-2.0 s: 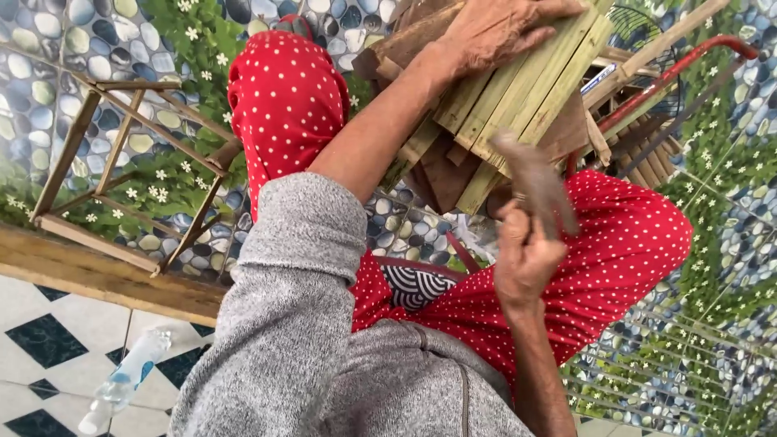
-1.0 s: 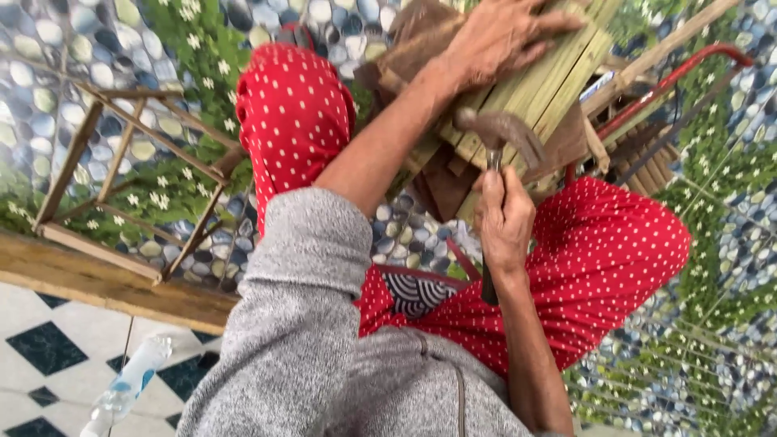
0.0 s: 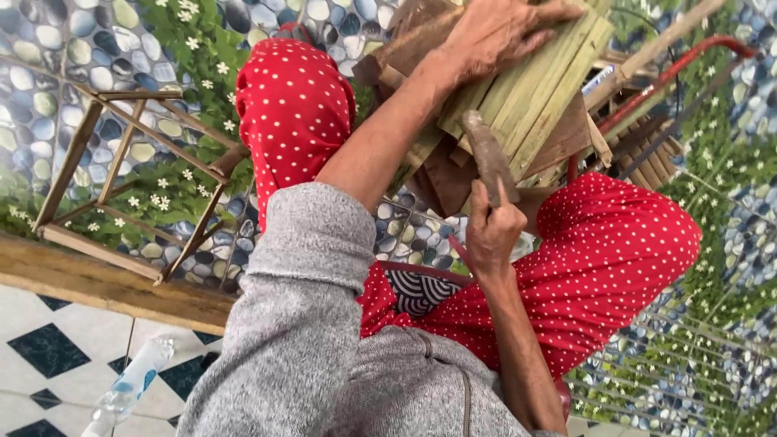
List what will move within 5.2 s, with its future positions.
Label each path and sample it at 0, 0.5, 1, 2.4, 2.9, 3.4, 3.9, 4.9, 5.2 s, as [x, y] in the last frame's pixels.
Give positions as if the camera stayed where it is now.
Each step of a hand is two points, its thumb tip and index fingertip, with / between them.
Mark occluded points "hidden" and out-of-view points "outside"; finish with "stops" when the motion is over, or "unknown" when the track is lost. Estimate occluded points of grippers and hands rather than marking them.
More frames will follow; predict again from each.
claw hammer with black handle: [494, 194] [492, 184] [510, 190] [616, 98] [685, 85] [490, 92] [468, 86] [489, 54] [507, 57]
left hand: [556, 25]/[586, 1] [557, 22]/[586, 1] [556, 21]/outside outside [510, 64]/[533, 29] [494, 30]/[542, 2] [497, 45]/[548, 7] [498, 50]/[543, 12] [500, 63]/[544, 10]
right hand: [482, 184]/[478, 189] [481, 185]/[493, 170] [491, 178]/[492, 192] [607, 83]/[607, 48] [659, 83]/[621, 101] [461, 101]/[454, 87] [434, 99]/[438, 92] [447, 52]/[468, 74] [469, 64]/[489, 81]

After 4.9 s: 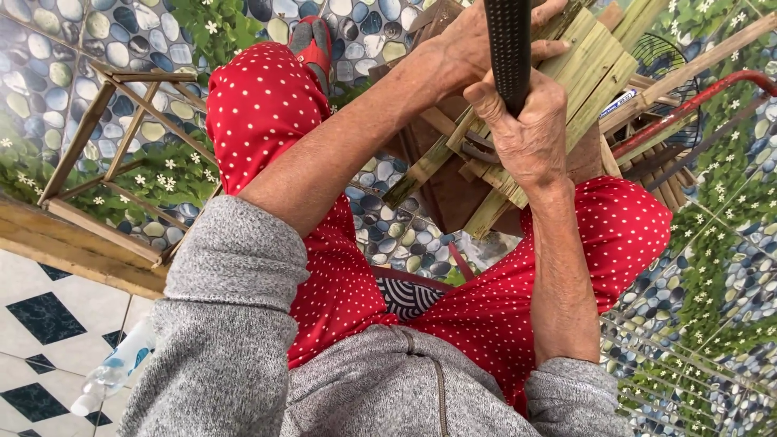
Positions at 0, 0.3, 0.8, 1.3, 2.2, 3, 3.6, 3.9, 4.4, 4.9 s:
claw hammer with black handle: [512, 91] [530, 94] [721, 117] [705, 111] [687, 114] [518, 204] [532, 201] [543, 202] [529, 192] [565, 179]
left hand: [521, 75]/[570, 43] [522, 90]/[571, 42] [504, 82]/[537, 14] [530, 66]/[558, 10] [644, 28]/outside [569, 57]/[567, 28] [424, 124]/[445, 99] [432, 138]/[449, 111] [440, 140]/[454, 117] [435, 120]/[450, 103]
right hand: [471, 87]/[489, 107] [491, 98]/[509, 113] outside/[719, 96] outside/[720, 83] [636, 108]/[663, 92] [509, 212]/[499, 208] [526, 199]/[512, 195] [537, 200]/[522, 191] [528, 191]/[515, 188] [570, 172]/[563, 163]

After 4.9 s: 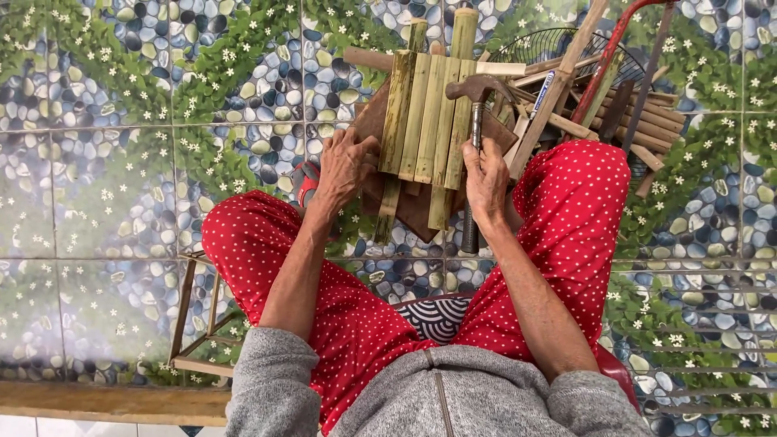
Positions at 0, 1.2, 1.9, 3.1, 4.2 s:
claw hammer with black handle: [475, 152] [431, 183] [434, 178] [469, 103] [470, 85]
bamboo slat panel: [427, 119] [427, 119] [427, 119] [424, 111] [421, 99]
left hand: [372, 169]/[372, 153] [441, 97]/[446, 55] [443, 97]/[449, 57] [389, 172]/[385, 153] [379, 139]/[371, 135]
right hand: [468, 145]/[469, 143] [425, 191]/[432, 185] [428, 185]/[432, 185] [456, 94]/[464, 101] [455, 70]/[466, 65]

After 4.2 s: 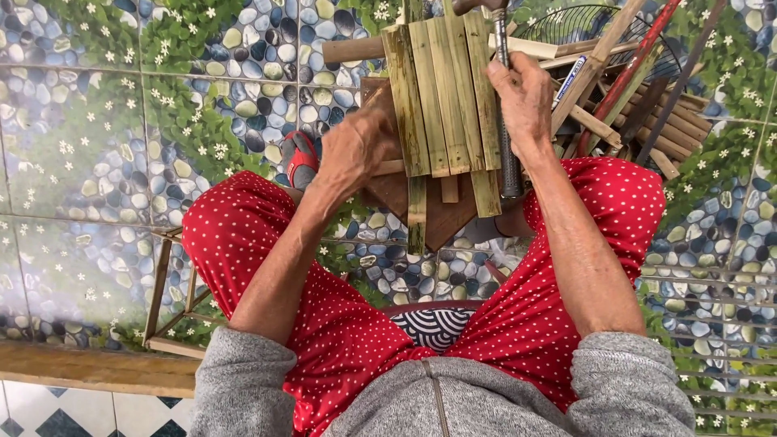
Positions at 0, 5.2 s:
claw hammer with black handle: [504, 85] [460, 218]
bamboo slat panel: [444, 95] [457, 109]
left hand: [390, 138]/[382, 133] [454, 70]/[483, 45]
right hand: [490, 66]/[501, 58] [451, 210]/[454, 231]

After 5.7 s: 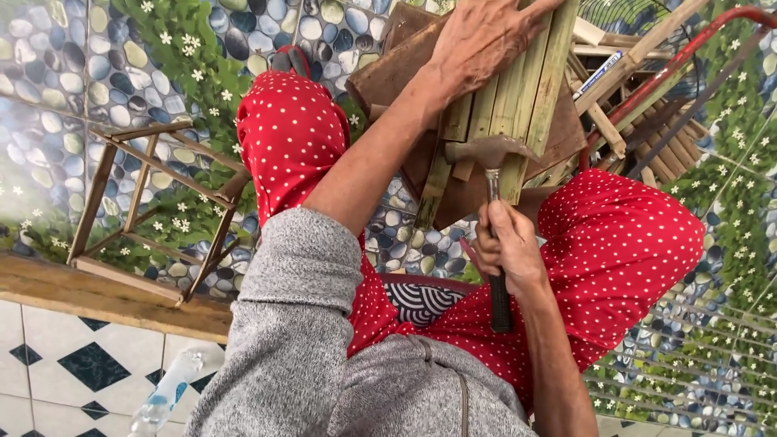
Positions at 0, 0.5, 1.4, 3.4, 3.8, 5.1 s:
claw hammer with black handle: [495, 216] [492, 209] [516, 200] [589, 261] [506, 209] [494, 204]
right hand: [491, 202]/[480, 222] [490, 188]/[479, 212] [513, 189]/[499, 204] [564, 256]/[551, 251] [487, 217]/[491, 222] [473, 198]/[479, 200]

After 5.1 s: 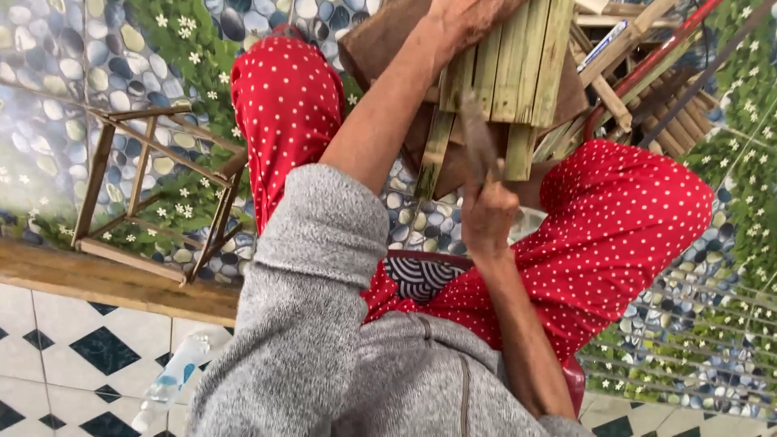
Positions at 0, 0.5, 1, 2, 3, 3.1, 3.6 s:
claw hammer with black handle: [486, 176] [516, 162] [550, 163] [550, 106] [668, 15] [595, 40] [443, 89]
right hand: [465, 171]/[470, 172] [501, 165]/[494, 177] [531, 167]/[528, 160] [551, 104]/[538, 90] outside/[640, 29] [556, 49]/[556, 45] [411, 107]/[415, 87]

